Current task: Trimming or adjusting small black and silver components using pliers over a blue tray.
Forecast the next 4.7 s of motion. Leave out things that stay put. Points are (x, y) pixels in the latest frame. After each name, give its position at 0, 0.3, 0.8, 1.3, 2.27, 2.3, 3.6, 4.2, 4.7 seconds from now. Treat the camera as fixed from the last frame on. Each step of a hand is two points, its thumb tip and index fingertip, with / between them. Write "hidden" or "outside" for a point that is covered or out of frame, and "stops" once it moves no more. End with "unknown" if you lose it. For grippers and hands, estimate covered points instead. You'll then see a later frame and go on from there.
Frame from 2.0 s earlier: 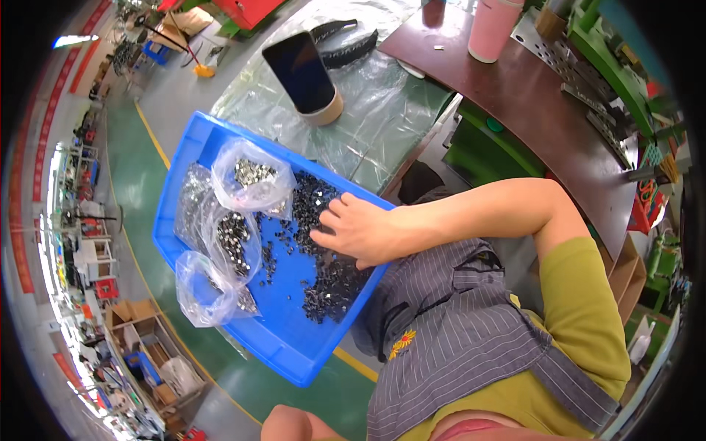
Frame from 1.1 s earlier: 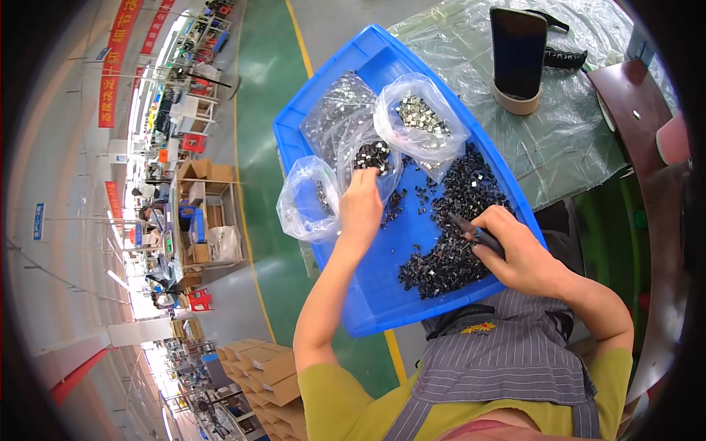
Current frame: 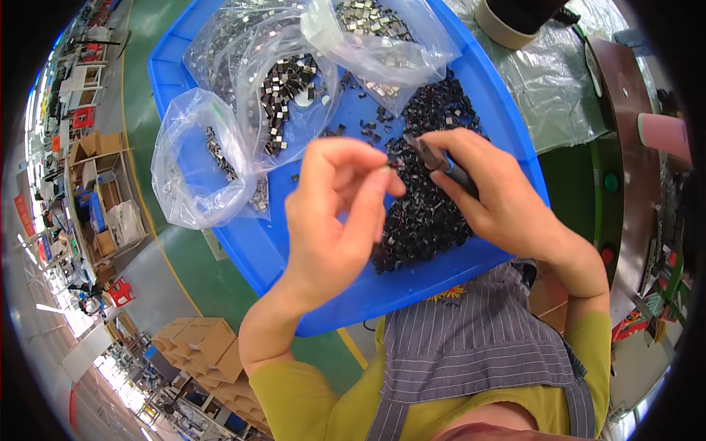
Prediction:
black-handled cutting pliers: (445, 168) (450, 182) (451, 182) (452, 183) (452, 188) (452, 187) (437, 203) stops
small black and silver component: (393, 165) (400, 169) (415, 174) (416, 176) (417, 174) (418, 175) (402, 187) stops
left hand: (382, 178)/(373, 156) (392, 184)/(392, 149) (406, 185)/(408, 139) (413, 190)/(411, 141) (410, 188)/(429, 154) (410, 188)/(429, 156) (392, 189)/(386, 173) (396, 194)/(388, 180) (400, 191)/(393, 183)
right hand: (444, 184)/(429, 148) (452, 195)/(428, 147) (441, 198)/(422, 154) (438, 198)/(423, 152) (436, 204)/(447, 186) (435, 204)/(449, 188) (432, 225)/(436, 209) (433, 233)/(435, 217) (429, 231)/(443, 216)

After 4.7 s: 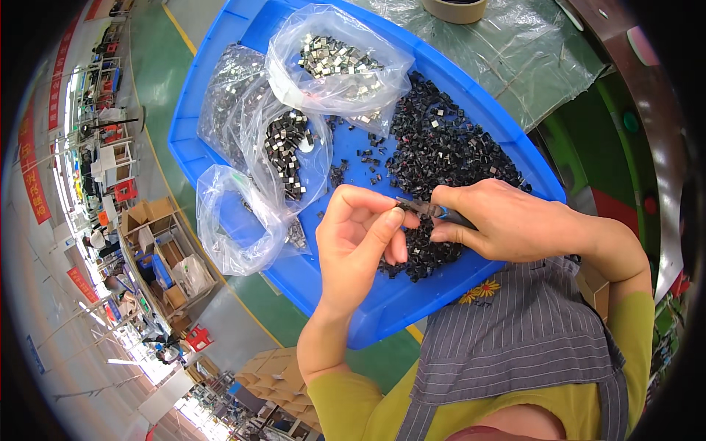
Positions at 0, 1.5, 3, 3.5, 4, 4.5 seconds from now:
small black and silver component: (400, 206) (384, 215) (386, 213) (391, 213) stops
left hand: (394, 210)/(386, 205) (369, 205)/(377, 197) (373, 211)/(376, 198) stops
right hand: (437, 237)/(453, 218) (452, 200)/(430, 178) (457, 193)/(430, 164) (458, 193)/(428, 158) (454, 196)/(434, 167) (455, 202)/(448, 190)

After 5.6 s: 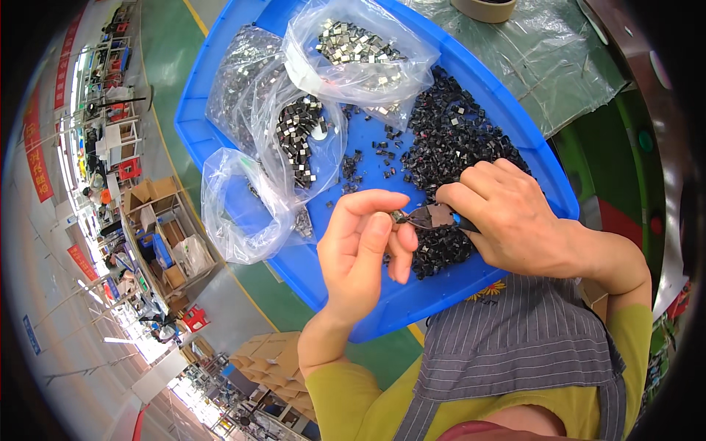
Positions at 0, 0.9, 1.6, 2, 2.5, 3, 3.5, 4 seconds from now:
black-handled cutting pliers: (450, 216) (461, 202) (455, 204) (455, 208) (458, 212) (455, 203) (458, 213) (460, 220)
small black and silver component: (398, 216) (400, 211) (411, 209) (412, 212) (410, 212) (413, 209) stops
left hand: (380, 217)/(395, 195) (395, 223)/(396, 192) (410, 222)/(405, 188) (415, 227)/(407, 191) (409, 223)/(406, 191) (416, 221)/(407, 185) (416, 222)/(412, 191) (413, 225)/(417, 194)
right hand: (467, 215)/(459, 205) (472, 211)/(449, 184) (472, 194)/(452, 168) (471, 201)/(467, 192) (466, 223)/(462, 200) (475, 207)/(451, 175) (466, 217)/(469, 206) (459, 242)/(462, 224)

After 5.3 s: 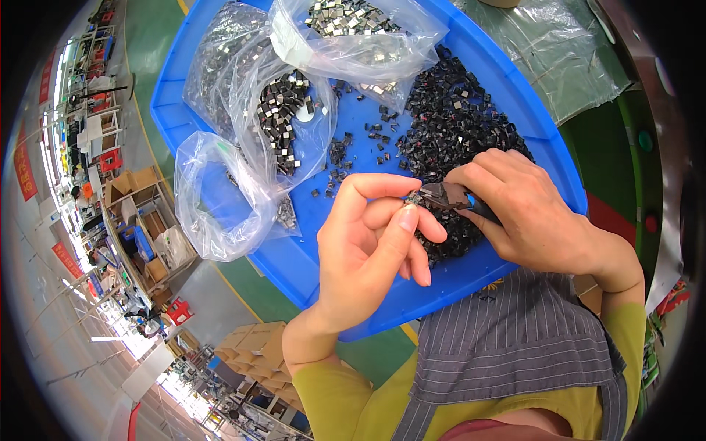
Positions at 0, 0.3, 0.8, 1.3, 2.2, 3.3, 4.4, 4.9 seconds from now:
black-handled cutting pliers: (467, 200) (464, 197) (458, 195) (463, 206) (473, 226) (467, 216) (469, 220) (479, 186)
small black and silver component: (413, 198) (416, 202) (415, 201) (417, 202) (421, 216) (424, 205) (429, 211) (423, 222)
left hand: (407, 211)/(407, 181) (412, 213)/(407, 178) (417, 211)/(407, 179) (420, 211)/(418, 178) (407, 222)/(410, 170) (419, 212)/(427, 206) (426, 222)/(427, 221) (410, 214)/(418, 190)
right hand: (468, 215)/(461, 183) (470, 213)/(461, 182) (478, 202)/(457, 167) (473, 209)/(472, 196) (466, 250)/(455, 236) (457, 245)/(459, 222) (460, 253)/(453, 226) (467, 223)/(460, 204)

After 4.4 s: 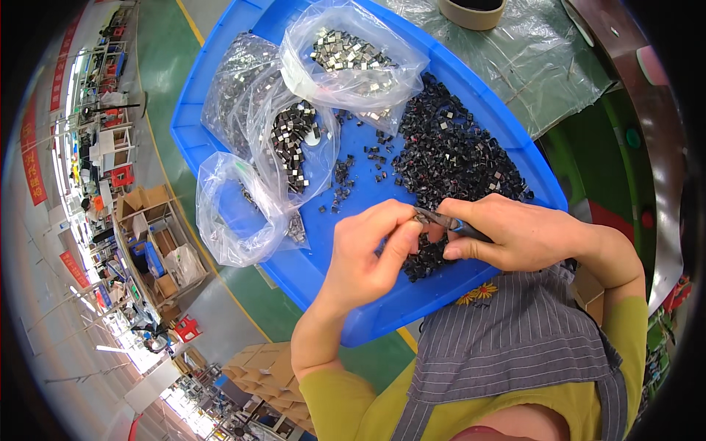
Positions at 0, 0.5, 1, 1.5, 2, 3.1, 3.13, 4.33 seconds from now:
black-handled cutting pliers: (456, 225) (462, 194) (462, 224) (458, 215) (456, 216) (466, 205) stops
left hand: (417, 228)/(418, 227) (402, 221)/(406, 198) (409, 220)/(409, 216) (409, 213)/(410, 209) (290, 83)/(291, 81) (411, 217)/(404, 188) (411, 218)/(404, 188) (427, 222)/(418, 183)
right hand: (447, 253)/(442, 232) (452, 226)/(448, 211) (455, 252)/(440, 234) (457, 240)/(452, 219) (455, 240)/(444, 216) (455, 225)/(439, 195) (455, 225)/(439, 194) (456, 223)/(434, 190)

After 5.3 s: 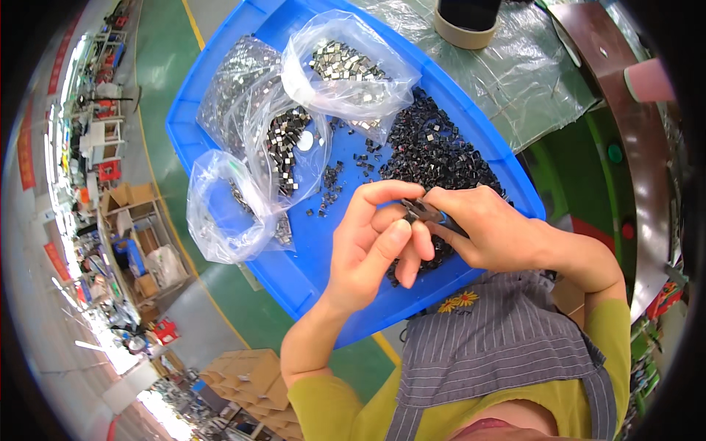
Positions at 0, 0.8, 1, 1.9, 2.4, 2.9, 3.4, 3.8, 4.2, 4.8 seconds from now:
black-handled cutting pliers: (441, 217) (432, 228) (432, 230) (433, 229) (426, 224) (425, 223) stops
small black and silver component: (409, 216) (396, 219) (398, 220) (396, 220) (397, 220) (386, 229) stops
left hand: (400, 223)/(409, 183) (386, 222)/(377, 211) (387, 221)/(378, 210) (389, 218)/(388, 203) (374, 203)/(406, 191) (374, 212)/(393, 202) (374, 219)/(389, 203) (374, 219)/(389, 201) (373, 218)/(389, 201) (376, 213)/(398, 202)
right hand: (435, 232)/(434, 214) (430, 251)/(421, 228) (429, 253)/(418, 231) (426, 250)/(421, 224) (424, 240)/(418, 215) (441, 215)/(411, 190) (440, 215)/(415, 189) (440, 216)/(415, 189) (438, 214)/(416, 184) (438, 214)/(417, 178)

